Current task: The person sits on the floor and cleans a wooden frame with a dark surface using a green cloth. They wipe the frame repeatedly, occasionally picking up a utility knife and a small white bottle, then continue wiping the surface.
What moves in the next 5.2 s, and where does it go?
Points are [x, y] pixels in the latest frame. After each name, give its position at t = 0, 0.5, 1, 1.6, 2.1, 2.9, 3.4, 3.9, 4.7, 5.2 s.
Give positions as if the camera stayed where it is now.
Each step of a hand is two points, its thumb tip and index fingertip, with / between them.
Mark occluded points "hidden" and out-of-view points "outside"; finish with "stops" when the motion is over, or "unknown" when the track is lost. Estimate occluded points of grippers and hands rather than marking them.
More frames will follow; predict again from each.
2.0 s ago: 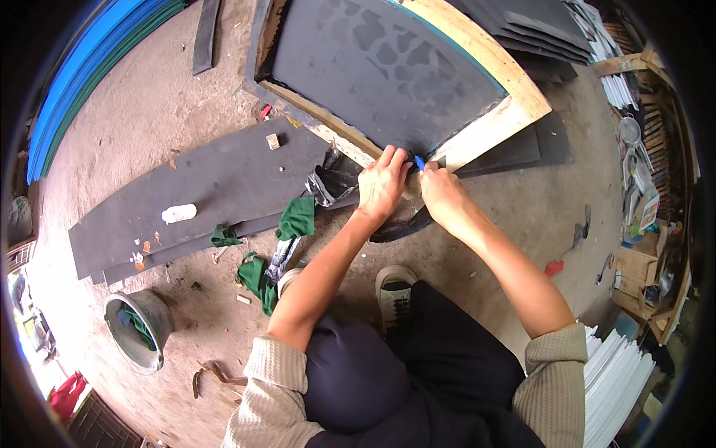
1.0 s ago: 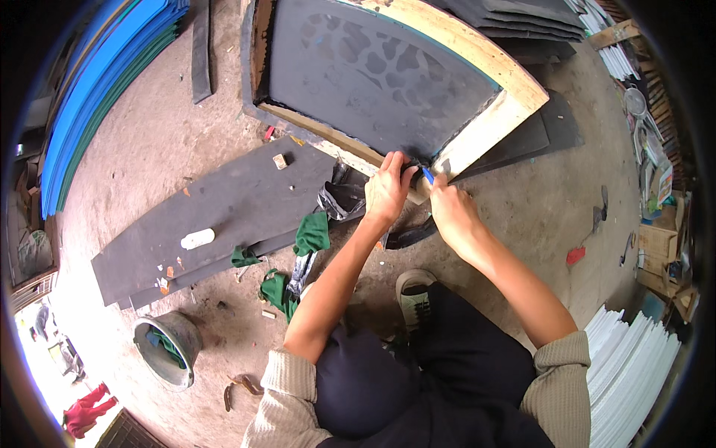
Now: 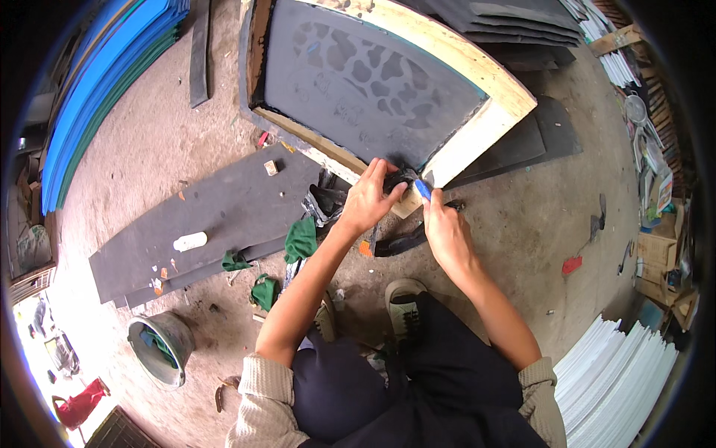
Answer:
blue utility knife: [423, 189] [418, 193] [413, 189] [420, 201] [416, 193] [329, 165] [298, 183] [316, 183] stops
bunch of black tape with a green scrap: [322, 206] [327, 215] [326, 217] [322, 223] [290, 313] [214, 263] [223, 248] [233, 258] [237, 245] [190, 270]
left hand: [401, 184]/[391, 173] [400, 184]/[390, 180] [400, 186]/[392, 180] [388, 193]/[379, 188] [251, 206]/[267, 196] [229, 217]/[230, 214] [257, 261]/[232, 250] [256, 258]/[226, 258] [256, 275]/[220, 240] [225, 264]/[194, 248]
right hand: [426, 204]/[437, 200] [422, 208]/[433, 203] [419, 203]/[425, 207] [422, 214]/[433, 210] [419, 225]/[431, 218] [336, 198]/[334, 161] [288, 193]/[280, 180] [236, 220]/[233, 215] [249, 199]/[261, 185] [206, 189]/[216, 181]

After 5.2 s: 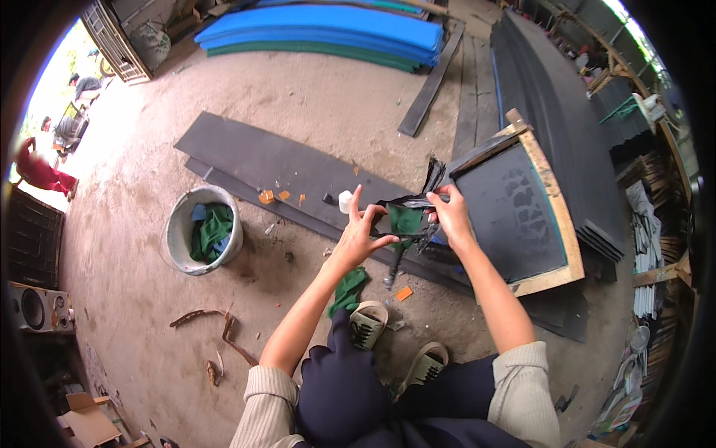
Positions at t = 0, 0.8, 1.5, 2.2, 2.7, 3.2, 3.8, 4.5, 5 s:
bunch of black tape with a green scrap: [407, 220] [469, 208] [484, 226] [327, 203] [182, 318] [201, 323] [199, 314] stops
left hand: [395, 238]/[384, 210] [445, 231]/[425, 168] [484, 258]/[471, 216] [315, 237]/[297, 207] [187, 333]/[163, 315] [206, 333]/[200, 325] [199, 314]/[189, 303] [428, 256]/[426, 246] [463, 249]/[442, 236]
right hand: [428, 193]/[433, 195] [504, 185]/[501, 178] [527, 201]/[516, 195] [399, 204]/[448, 158] [198, 295]/[173, 286] [224, 308]/[209, 301] [250, 295]/[235, 283] [526, 284]/[549, 281] [539, 272]/[552, 274]

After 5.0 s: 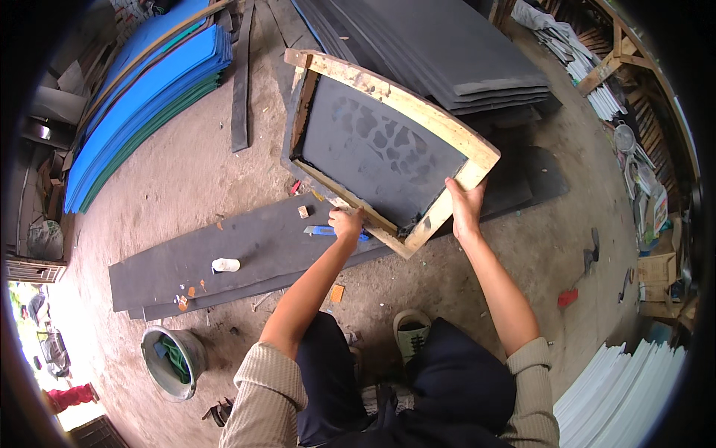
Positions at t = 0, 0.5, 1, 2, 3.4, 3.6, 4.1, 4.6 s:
wooden frame with dark screen: [383, 149] [404, 128] [409, 123] [385, 122] [396, 142] [405, 143] [406, 137] [421, 133]
left hand: [365, 207]/[338, 209] [358, 197]/[324, 194] [323, 214]/[296, 187] [295, 199]/[289, 174] [337, 182]/[310, 158] [343, 180]/[311, 153] [336, 214]/[301, 164] [218, 316]/[205, 302]
right hand: [449, 180]/[470, 167] [494, 206]/[506, 191] [525, 243]/[524, 237] [489, 221]/[526, 180] [447, 197]/[481, 193] [446, 199]/[482, 195] [454, 226]/[474, 192] [323, 264]/[317, 246]

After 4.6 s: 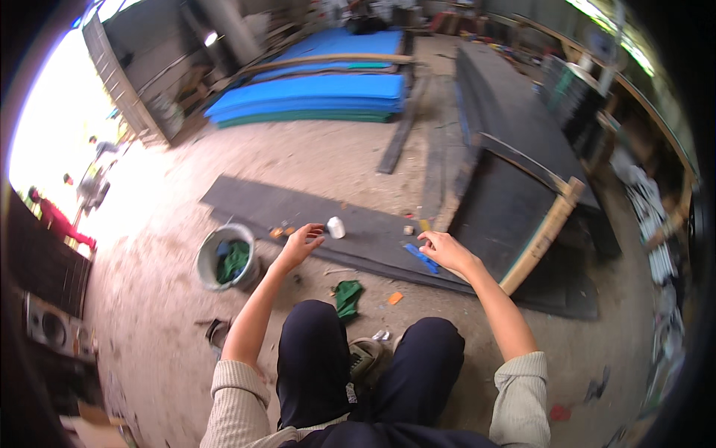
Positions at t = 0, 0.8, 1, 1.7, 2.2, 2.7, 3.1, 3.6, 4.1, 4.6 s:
blue utility knife: [421, 258] [421, 258] [421, 258] [421, 258] [421, 258] [421, 258] [421, 258] [421, 258] [405, 252] [426, 198]
gray bucket of rags: [228, 258] [231, 257] [234, 260] [272, 273] stops
dark green cloth: [234, 261] [234, 261] [234, 261] [277, 275] [268, 254] [295, 230] [359, 248] [375, 234] [382, 224] [388, 207]
left hand: [325, 241]/[321, 228] [248, 291]/[240, 278] [253, 292]/[250, 284] [276, 281]/[271, 271] [271, 262]/[263, 258] [276, 231]/[270, 226] [348, 229]/[346, 222] [382, 222]/[378, 223] [387, 217]/[380, 219] [387, 181]/[389, 184]
right hand: [421, 249]/[422, 239] [271, 264]/[259, 255] [274, 264]/[266, 259] [297, 271]/[291, 258] [286, 244]/[284, 239] [326, 208]/[323, 203] [399, 225]/[398, 218] [430, 254]/[429, 252] [414, 254]/[415, 250] [418, 188]/[419, 191]

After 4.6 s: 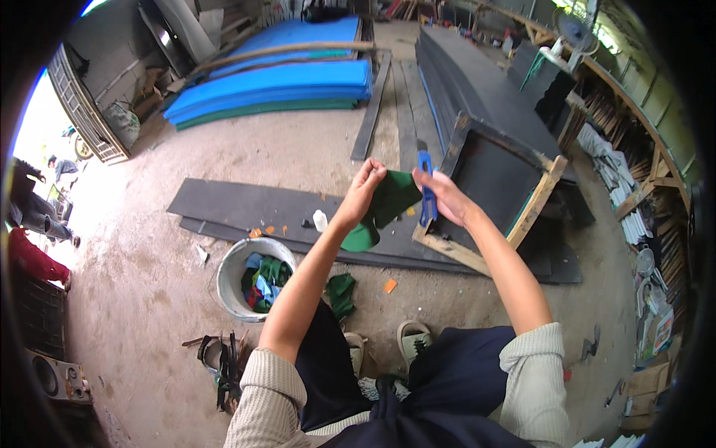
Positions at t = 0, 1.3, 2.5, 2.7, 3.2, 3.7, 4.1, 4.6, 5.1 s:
blue utility knife: [426, 185] [429, 180] [390, 199] [389, 204] [398, 206] [400, 217] [417, 198] [430, 173] [448, 167]
dark green cloth: [390, 197] [389, 216] [374, 207] [373, 206] [393, 208] [389, 211] [367, 208] [401, 225] [426, 205]
left hand: [386, 170]/[386, 173] [383, 195]/[392, 185] [368, 192]/[380, 174] [367, 195]/[380, 177] [377, 200]/[393, 183] [378, 206]/[389, 189] [363, 197]/[378, 183] [390, 195]/[401, 187] [416, 214]/[411, 207]
right hand: [417, 175]/[416, 178] [427, 194]/[435, 190] [394, 212]/[407, 206] [392, 217]/[405, 213] [403, 220]/[410, 217] [406, 227]/[413, 225] [412, 215]/[420, 207] [409, 198]/[420, 184] [424, 188]/[439, 178]

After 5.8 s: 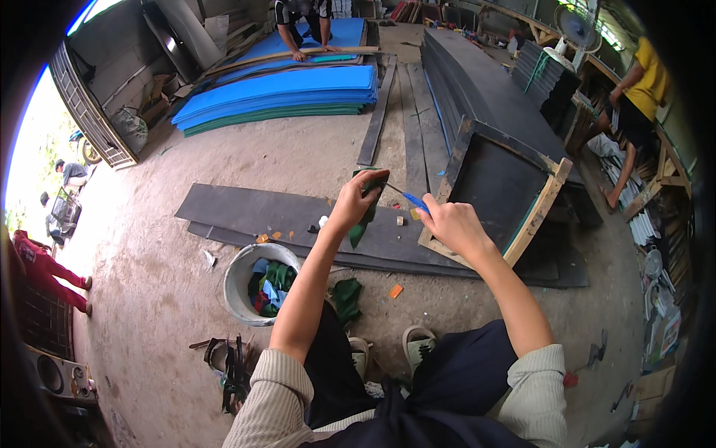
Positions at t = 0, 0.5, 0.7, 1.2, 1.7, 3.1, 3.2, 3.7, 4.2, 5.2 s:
blue utility knife: [415, 202] [405, 211] [400, 215] [403, 240] [400, 252] [379, 195] [393, 193] [460, 225] [457, 215] [460, 204]
dark green cloth: [366, 208] [377, 215] [384, 213] [384, 226] [370, 237] [368, 226] [378, 225] [430, 236] [422, 250] [429, 245]
left hand: [380, 191]/[387, 171] [382, 204]/[394, 183] [381, 210]/[399, 192] [383, 211]/[390, 192] [349, 213]/[354, 201] [302, 237]/[293, 224] [346, 224]/[342, 209] [443, 224]/[425, 224] [425, 226]/[413, 229] [426, 235]/[428, 222]
right hand: [420, 211]/[432, 208] [410, 221]/[421, 219] [404, 226]/[414, 225] [406, 248]/[415, 249] [417, 268]/[422, 269] [374, 216]/[378, 207] [385, 215]/[389, 207] [438, 241]/[450, 229] [438, 240]/[447, 221] [446, 230]/[453, 208]

